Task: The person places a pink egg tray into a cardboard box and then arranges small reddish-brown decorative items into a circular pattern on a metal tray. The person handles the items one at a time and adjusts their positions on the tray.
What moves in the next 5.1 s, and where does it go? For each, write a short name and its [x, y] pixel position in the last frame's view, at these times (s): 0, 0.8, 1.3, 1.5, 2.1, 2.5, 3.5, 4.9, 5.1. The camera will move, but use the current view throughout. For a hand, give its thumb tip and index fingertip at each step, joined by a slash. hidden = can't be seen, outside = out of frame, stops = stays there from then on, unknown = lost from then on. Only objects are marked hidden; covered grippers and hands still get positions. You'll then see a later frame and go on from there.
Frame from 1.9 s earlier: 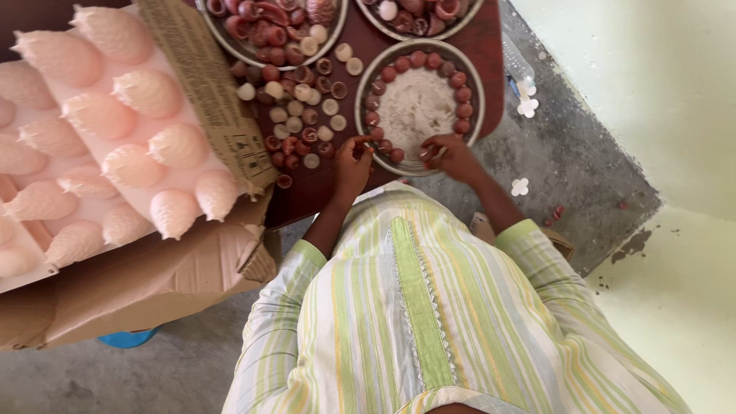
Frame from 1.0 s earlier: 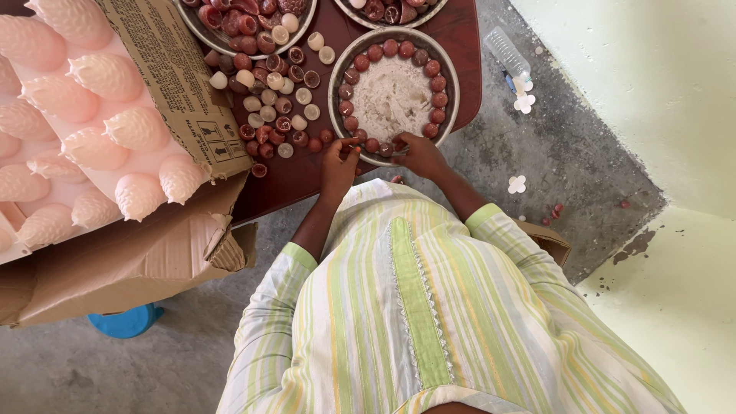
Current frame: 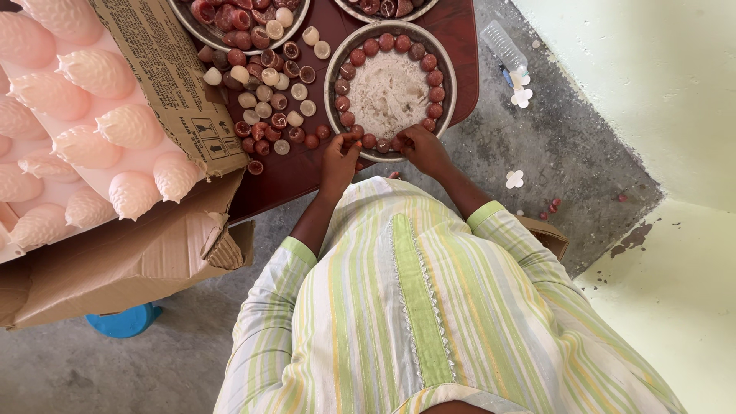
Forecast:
small reddish-brown shell: hidden [429, 137] [413, 137] [415, 137] stops
left hand: [359, 143]/[359, 138] [381, 139]/[391, 140] [361, 138]/[370, 136] [362, 137]/[370, 136] [363, 137]/[371, 136] [363, 137]/[368, 136] [390, 150]/[376, 115] stops
right hand: [401, 148]/[400, 137] [416, 147]/[419, 128] [415, 141]/[414, 132] [418, 141]/[418, 134] [434, 141]/[436, 134] [430, 141]/[434, 135] [423, 123]/[441, 91] [413, 93]/[433, 56] [404, 86]/[420, 46]

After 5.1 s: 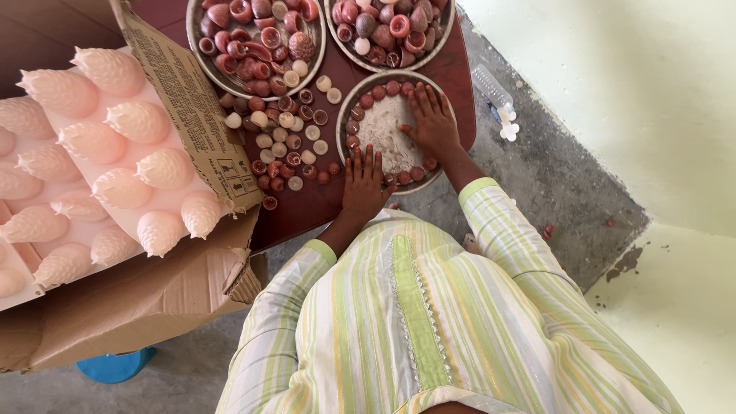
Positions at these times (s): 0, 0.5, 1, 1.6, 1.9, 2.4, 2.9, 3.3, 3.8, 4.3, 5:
left hand: [394, 185]/[377, 152] [390, 182]/[371, 149] [389, 180]/[368, 148] [387, 180]/[366, 150] [386, 180]/[365, 150] [385, 180]/[361, 151] [379, 181]/[353, 154] [378, 184]/[352, 158] [375, 187]/[349, 162] [382, 199]/[379, 172] [386, 205]/[385, 176]

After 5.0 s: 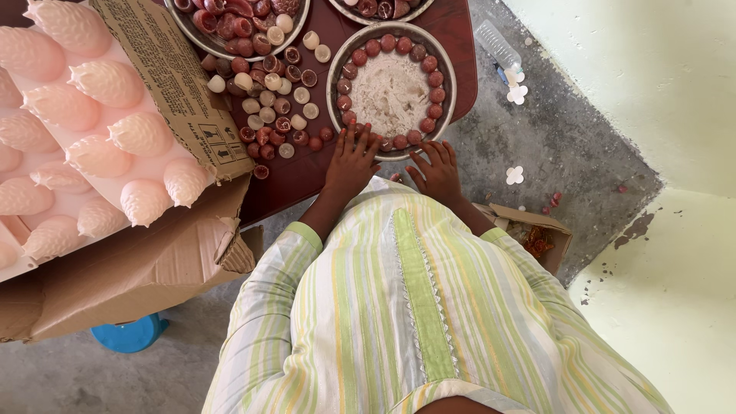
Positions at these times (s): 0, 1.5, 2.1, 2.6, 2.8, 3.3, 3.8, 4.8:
small reddish-brown shell: hidden hidden hidden hidden [308, 73] [308, 73] [303, 67] [294, 56]
left hand: [380, 168]/[379, 137] [392, 171]/[392, 148] [387, 168]/[383, 146] [376, 156]/[371, 137] [360, 149]/[354, 131] [309, 150]/[306, 144] [305, 145]/[303, 147] [301, 140]/[299, 138]
right hand: [408, 169]/[413, 154] [408, 161]/[413, 148] [415, 147]/[425, 127] [422, 130]/[433, 110] [414, 126]/[422, 106] [337, 87]/[329, 66] [315, 48]/[309, 36] [299, 67]/[307, 49]

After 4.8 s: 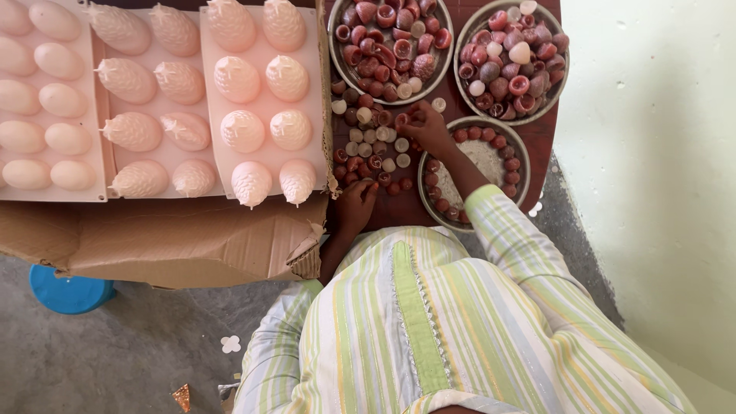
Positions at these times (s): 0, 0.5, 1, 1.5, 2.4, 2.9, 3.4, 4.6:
small reddish-brown shell: [403, 120] [460, 179] [451, 190] stops
small reddish-brown shell: hidden hidden hidden [469, 188] [450, 181] [448, 180] [447, 174] [447, 174]
left hand: [377, 186]/[373, 183] [406, 191]/[404, 189] [416, 199]/[415, 194] [418, 198]/[416, 193] [421, 198]/[418, 194] [413, 197]/[412, 193] [368, 182]/[367, 166] [352, 185]/[348, 170]
right hand: [399, 128]/[409, 117] [451, 188]/[456, 168] [453, 199]/[451, 185] [458, 193]/[459, 185] [449, 185]/[453, 177] [454, 183]/[458, 177] [413, 190]/[410, 181] [380, 164]/[374, 156]

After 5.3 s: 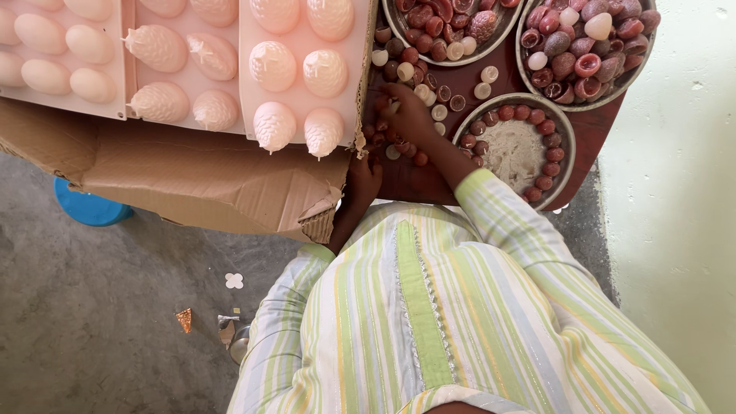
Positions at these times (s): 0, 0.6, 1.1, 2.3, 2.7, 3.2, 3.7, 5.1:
small reddish-brown shell: hidden hidden [421, 132] [452, 142] [469, 157] [482, 161] [529, 155] [540, 128]
handful of reddish-brown shells: hidden [392, 133] [392, 133] hidden hidden hidden hidden [450, 162]
left hand: [376, 160]/[373, 146] [375, 145]/[369, 132] [381, 150]/[381, 134] [387, 166]/[382, 156] [371, 149]/[373, 127] [371, 153]/[375, 140] [399, 162]/[409, 141] [456, 155]/[454, 136]
right hand: [383, 110]/[380, 94] [421, 133]/[423, 143] [413, 133]/[413, 123] [458, 130]/[446, 128] [463, 142]/[456, 144] [472, 152]/[463, 148] [492, 156]/[496, 150] [491, 147]/[505, 131]

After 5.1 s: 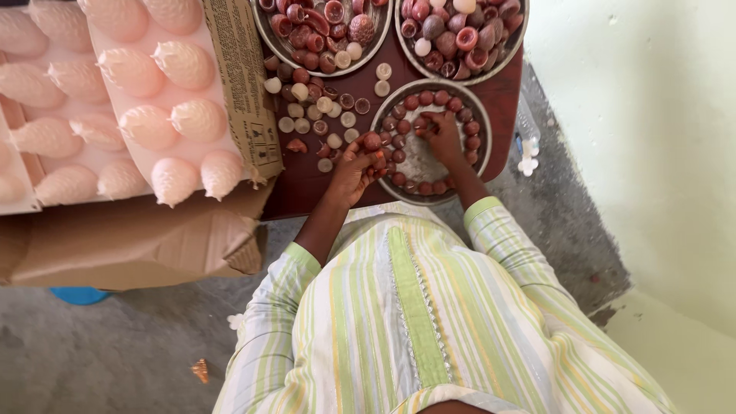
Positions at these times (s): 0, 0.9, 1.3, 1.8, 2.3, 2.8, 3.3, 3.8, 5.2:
small reddish-brown shell: [421, 124] [405, 104] [398, 103] stops
small reddish-brown shell: [371, 140] [386, 145] [383, 142] [410, 121] [417, 108] [415, 99] stops
small reddish-brown shell: hidden hidden hidden hidden hidden [394, 158] [397, 149] [427, 125] [431, 99]
handful of reddish-brown shells: [376, 162] [393, 163] [392, 161] [392, 155] [388, 159] [383, 162] [384, 155] [392, 147] [401, 144]
left hand: [378, 154]/[374, 136] [393, 155]/[383, 140] [381, 146]/[384, 137] [372, 131]/[394, 125] [370, 138]/[390, 133] [370, 139]/[388, 135] [370, 134]/[390, 127] [374, 131]/[394, 124] [382, 128]/[400, 123]
right hand: [419, 133]/[426, 114] [411, 113]/[416, 107] [408, 116]/[410, 108] [413, 126]/[408, 112] [417, 111]/[423, 102] [419, 122]/[418, 113] [410, 129]/[409, 125] [425, 132]/[424, 118] [417, 143]/[425, 127]

